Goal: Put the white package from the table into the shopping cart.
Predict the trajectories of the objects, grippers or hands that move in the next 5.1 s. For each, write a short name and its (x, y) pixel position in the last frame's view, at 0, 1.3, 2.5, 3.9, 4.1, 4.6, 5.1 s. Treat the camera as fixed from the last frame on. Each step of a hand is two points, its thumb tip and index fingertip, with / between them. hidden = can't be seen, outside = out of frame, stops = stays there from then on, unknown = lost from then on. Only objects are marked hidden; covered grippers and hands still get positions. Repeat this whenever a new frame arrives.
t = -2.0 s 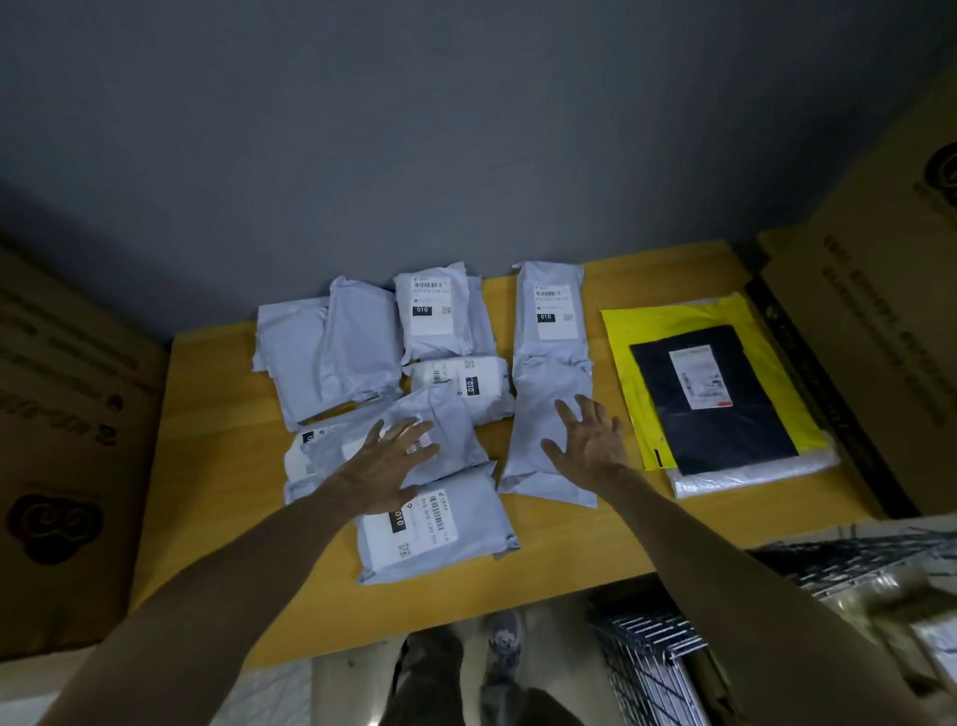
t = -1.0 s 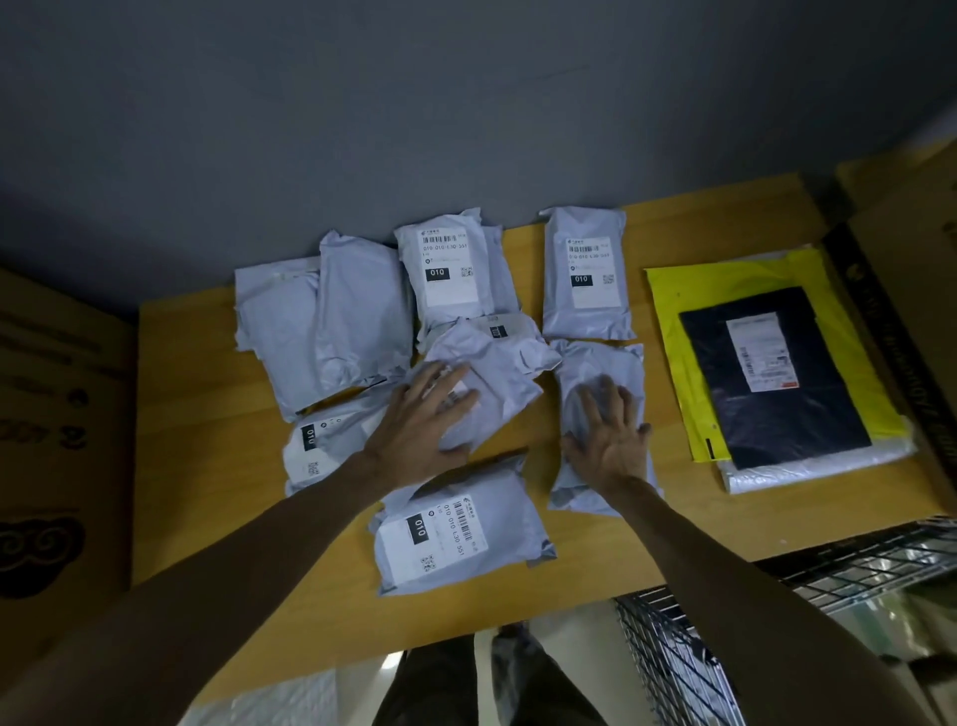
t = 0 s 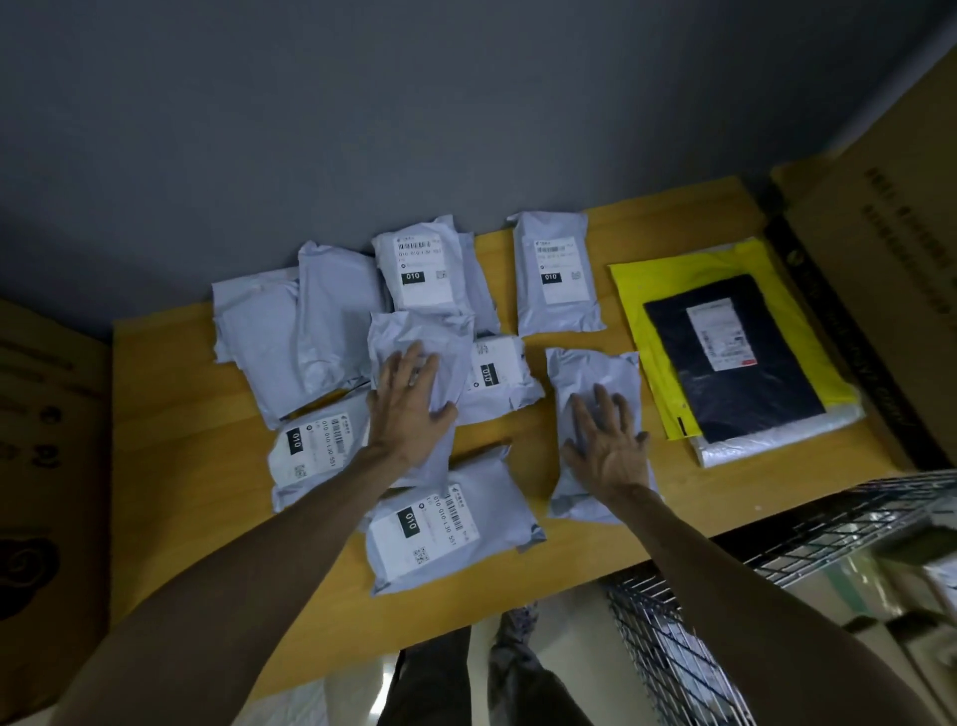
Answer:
white plastic mailer package: (417, 389) (639, 340) outside (838, 586) (820, 581) (814, 579) (806, 572)
white plastic mailer package: (598, 431) outside outside (909, 715) (889, 695) (869, 663) (858, 662)
left hand: (452, 404)/(433, 359) (706, 397)/(726, 306) outside (895, 638)/(908, 606) (872, 629)/(883, 599) (873, 621)/(874, 594) (940, 660)/(937, 629)
right hand: (566, 443)/(579, 396) outside outside (921, 704)/outside (900, 681)/(932, 682) (891, 669)/(906, 661) outside

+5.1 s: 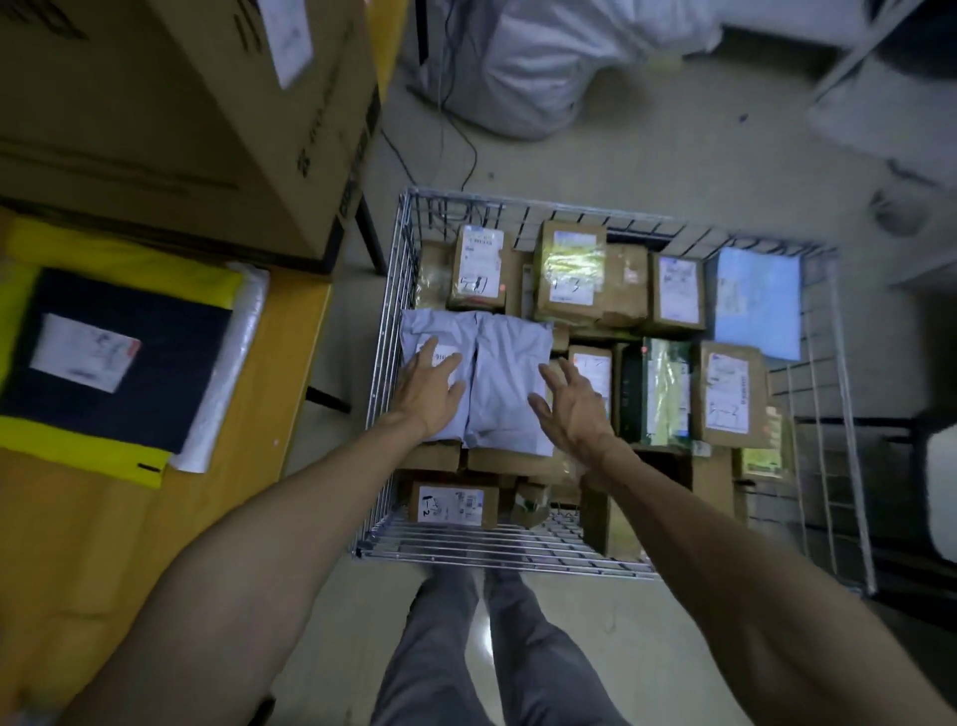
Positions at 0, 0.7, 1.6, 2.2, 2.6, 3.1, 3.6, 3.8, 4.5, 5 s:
left hand: (460, 382)/(452, 356) (445, 402)/(397, 342) outside outside outside outside outside outside outside outside
right hand: (531, 393)/(545, 363) (590, 347)/(594, 293) outside outside outside outside outside outside outside outside

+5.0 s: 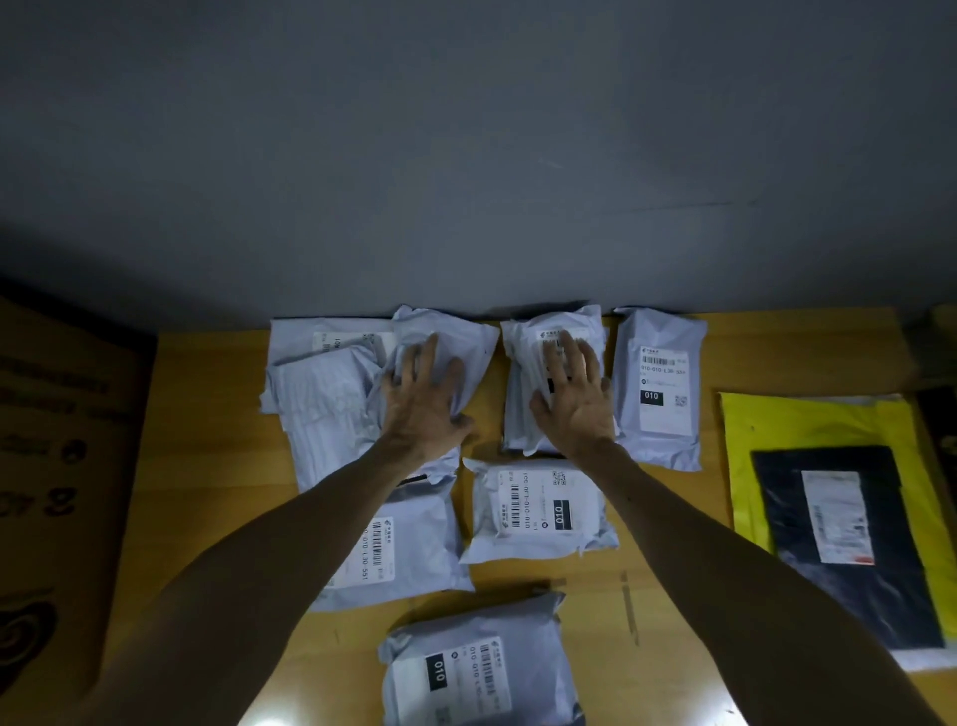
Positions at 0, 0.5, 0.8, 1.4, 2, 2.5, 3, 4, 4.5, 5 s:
white plastic mailer package: (432, 389) (445, 400) (445, 409) (614, 494) outside outside outside outside outside outside
white plastic mailer package: (558, 374) (593, 391) (632, 404) outside outside hidden hidden outside outside outside
left hand: (464, 421)/(454, 358) (486, 432)/(471, 365) (491, 456)/(473, 369) (667, 623)/(665, 466) outside outside outside outside outside outside
right hand: (535, 392)/(552, 342) (574, 405)/(594, 353) (611, 420)/(636, 352) (900, 676)/outside outside outside unknown

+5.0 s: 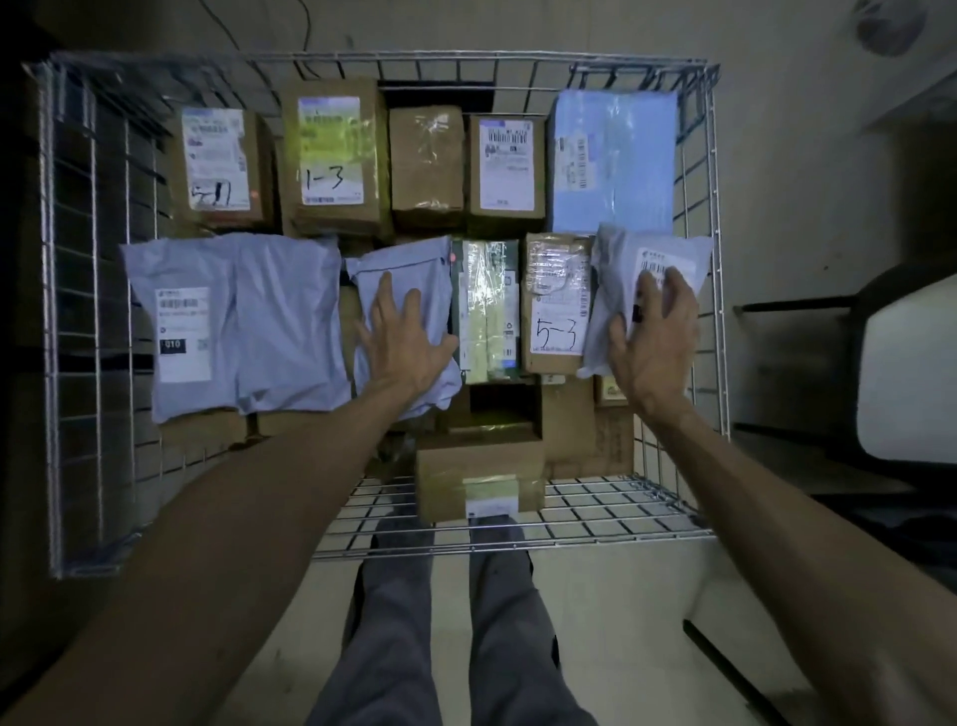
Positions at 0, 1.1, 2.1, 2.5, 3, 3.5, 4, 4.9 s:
white plastic mailer package: (404, 322) (403, 326) (396, 344) (396, 344) (396, 344) hidden hidden hidden
white plastic mailer package: (646, 296) (651, 309) (664, 404) (664, 404) hidden hidden hidden hidden
left hand: (452, 334)/(416, 292) (413, 337)/(407, 297) outside unknown
right hand: (617, 314)/(650, 278) (628, 324)/(646, 300) (357, 112)/outside outside unknown

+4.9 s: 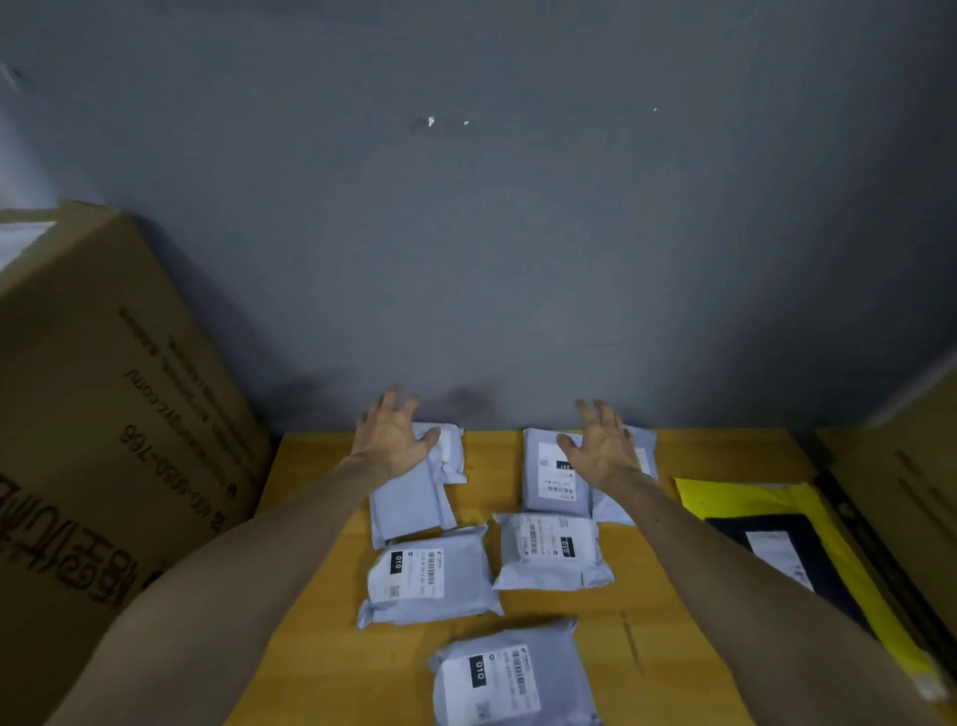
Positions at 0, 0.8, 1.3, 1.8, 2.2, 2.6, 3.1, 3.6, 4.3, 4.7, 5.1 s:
white plastic mailer package: (408, 494) (408, 494) (405, 481) (400, 480) (416, 438) (447, 416) (513, 436) (682, 517) outside outside outside
white plastic mailer package: (555, 470) (555, 470) (554, 468) (558, 456) (581, 424) (632, 429) (768, 519) outside hidden hidden hidden
left hand: (437, 426)/(414, 393) (443, 473)/(421, 448) (437, 481)/(419, 449) (430, 479)/(410, 449) (451, 438)/(426, 404) (484, 423)/(463, 373) (551, 452)/(543, 392) (729, 546)/(734, 464) outside outside outside
right hand: (561, 432)/(581, 398) (531, 460)/(545, 436) (521, 476)/(541, 445) (527, 469)/(544, 431) (551, 436)/(569, 398) (590, 433)/(612, 396) (698, 509)/(742, 472) outside unknown

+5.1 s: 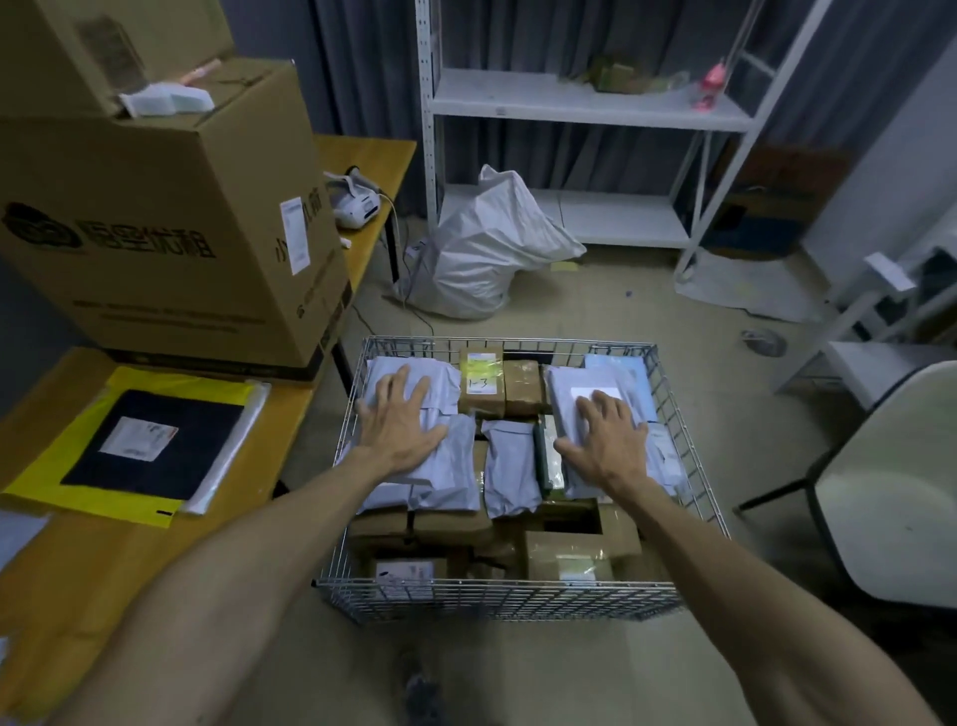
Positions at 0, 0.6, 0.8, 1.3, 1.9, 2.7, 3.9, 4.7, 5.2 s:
white plastic mailer package: (407, 416) (430, 392) (427, 385) (429, 364) (438, 374) (432, 381) stops
white plastic mailer package: (597, 425) (594, 396) (584, 384) (569, 363) (541, 370) (527, 377) stops
left hand: (444, 423)/(424, 373) (460, 395)/(443, 356) (456, 385)/(439, 350) (457, 363)/(438, 332) (460, 374)/(445, 351) (450, 379)/(441, 362) (396, 354)/(385, 325) (198, 411)/(149, 378) outside
right hand: (556, 440)/(578, 409) (553, 407)/(577, 380) (549, 391)/(570, 368) (537, 372)/(552, 357) (517, 375)/(532, 365) (514, 377)/(520, 374) (490, 346)/(503, 324) (362, 336)/(364, 297) (39, 538)/(43, 460)

